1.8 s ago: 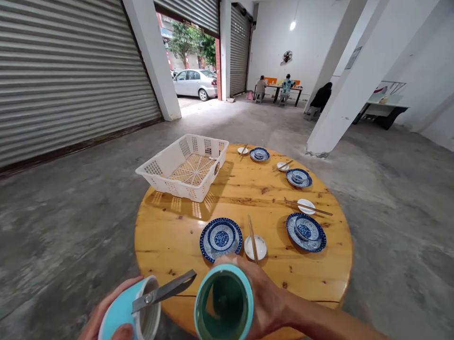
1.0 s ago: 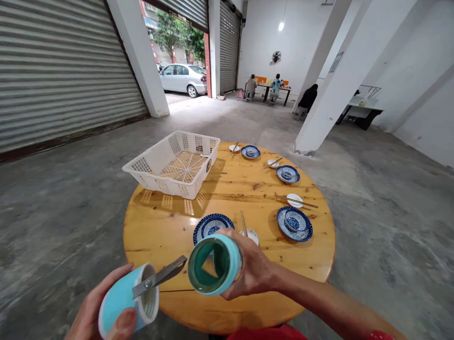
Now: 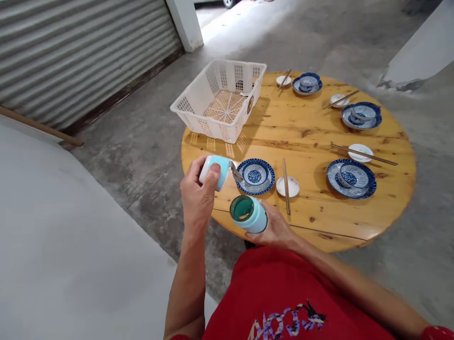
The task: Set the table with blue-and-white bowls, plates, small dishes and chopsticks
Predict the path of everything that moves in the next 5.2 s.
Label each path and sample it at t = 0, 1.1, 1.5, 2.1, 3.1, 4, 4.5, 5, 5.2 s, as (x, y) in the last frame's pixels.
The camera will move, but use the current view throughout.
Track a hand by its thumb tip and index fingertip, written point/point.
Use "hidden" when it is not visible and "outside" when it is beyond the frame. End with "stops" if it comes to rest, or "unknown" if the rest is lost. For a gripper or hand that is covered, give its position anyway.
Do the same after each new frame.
light blue bottle: (250, 214) (263, 215) (261, 210) (255, 223) (244, 221) (203, 155) (205, 147) (206, 141) (206, 141)
light blue bottle lid with strap: (215, 173) (252, 199) (245, 197) (242, 206) (231, 210) (192, 141) (194, 133) (196, 124) (196, 124)
left hand: (213, 165)/(214, 159) (259, 209)/(261, 179) (258, 209)/(242, 174) (251, 221)/(251, 188) (243, 226)/(233, 210) (205, 145)/(192, 142) unknown
right hand: (245, 234)/(247, 203) (248, 223)/(252, 198) (245, 222)/(250, 194) (245, 237)/(243, 208) (236, 232)/(235, 210) (307, 245)/(313, 234) (312, 245)/(319, 237) (304, 237)/(308, 227) (300, 234)/(303, 225)

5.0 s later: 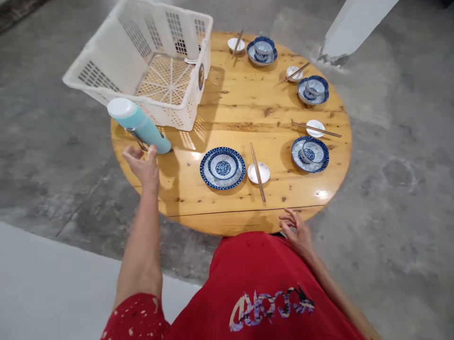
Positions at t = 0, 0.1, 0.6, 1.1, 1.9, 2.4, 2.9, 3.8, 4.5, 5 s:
wooden chopsticks: (258, 173) (258, 173) (257, 171) (263, 170) (321, 217) (361, 194) (341, 159) (328, 136) (345, 117) (329, 111)
wooden chopsticks: (317, 129) (317, 129) (317, 129) (317, 129) (317, 129) (317, 129) (317, 129) (315, 126) (357, 109) hidden
right hand: (282, 222)/(283, 210) (278, 220)/(278, 209) (259, 173)/(260, 168) (262, 173)/(262, 173) (329, 209)/(331, 217) (393, 213)/(374, 217) (368, 165)/(359, 174) (334, 134)/(334, 137) (375, 124)/(366, 127) (358, 119)/(352, 121)

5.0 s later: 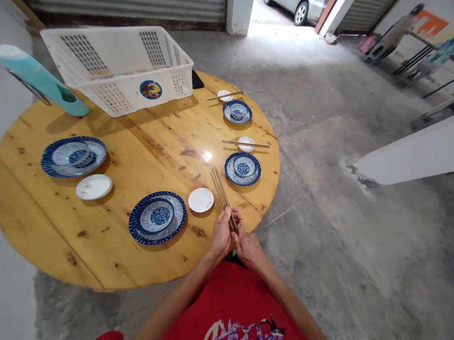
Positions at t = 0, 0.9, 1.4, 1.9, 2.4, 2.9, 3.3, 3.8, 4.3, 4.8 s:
wooden chopsticks: (224, 200) (251, 171) (250, 164) (246, 166) (244, 163) (266, 149) (303, 122) (305, 112) (273, 100) (254, 100)
wooden chopsticks: (246, 144) (246, 143) (250, 138) (247, 162) hidden hidden hidden hidden hidden hidden
left hand: (232, 206)/(236, 210) (256, 166)/(255, 172) (254, 157)/(254, 162) (252, 155)/(252, 160) (253, 158)/(255, 163) (277, 142)/(275, 149) (316, 116)/(311, 125) (319, 103)/(314, 112) (282, 87)/(281, 94) (255, 86)/(259, 95)
right hand: (233, 234)/(235, 231) (264, 149)/(264, 143) (267, 151)/(268, 155) (266, 176)/(262, 179) (262, 183)/(261, 185) (281, 170)/(279, 174) (316, 142)/(313, 148) (315, 131)/(312, 135) (287, 114)/(285, 118) (272, 107)/(268, 110)

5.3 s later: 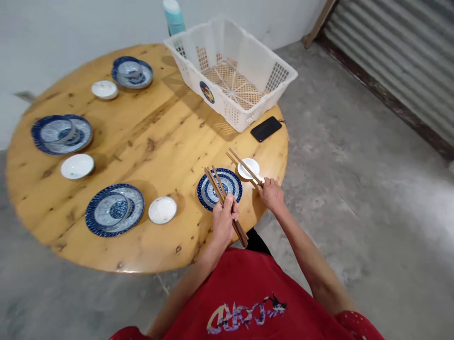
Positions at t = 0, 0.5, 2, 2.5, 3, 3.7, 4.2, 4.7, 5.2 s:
wooden chopsticks: (227, 206) (253, 179) (287, 178) (287, 144) (285, 105) (269, 114) (266, 113) (255, 67) (251, 85)
left hand: (233, 193)/(234, 203) (262, 166)/(259, 172) (283, 182)/(275, 182) unknown
right hand: (259, 187)/(264, 184) (275, 197)/(272, 202) (279, 169)/(273, 172) (272, 142)/(269, 145) (278, 109)/(278, 120) (277, 123)/(277, 133) (272, 121)/(274, 130) (252, 71)/(252, 75) (254, 93)/(253, 94)

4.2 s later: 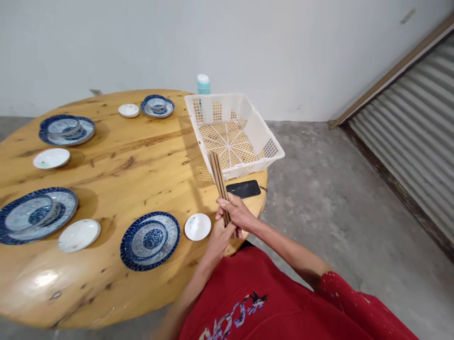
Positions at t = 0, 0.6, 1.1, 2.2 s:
wooden chopsticks: (220, 187) (252, 136) (250, 147) (250, 149)
left hand: (239, 218)/(239, 226) (202, 224)/(200, 226) (206, 223)/(205, 227) (203, 225)/(202, 229)
right hand: (218, 200)/(222, 207) (248, 138)/(249, 141) (250, 154)/(250, 154) (248, 153)/(249, 151)

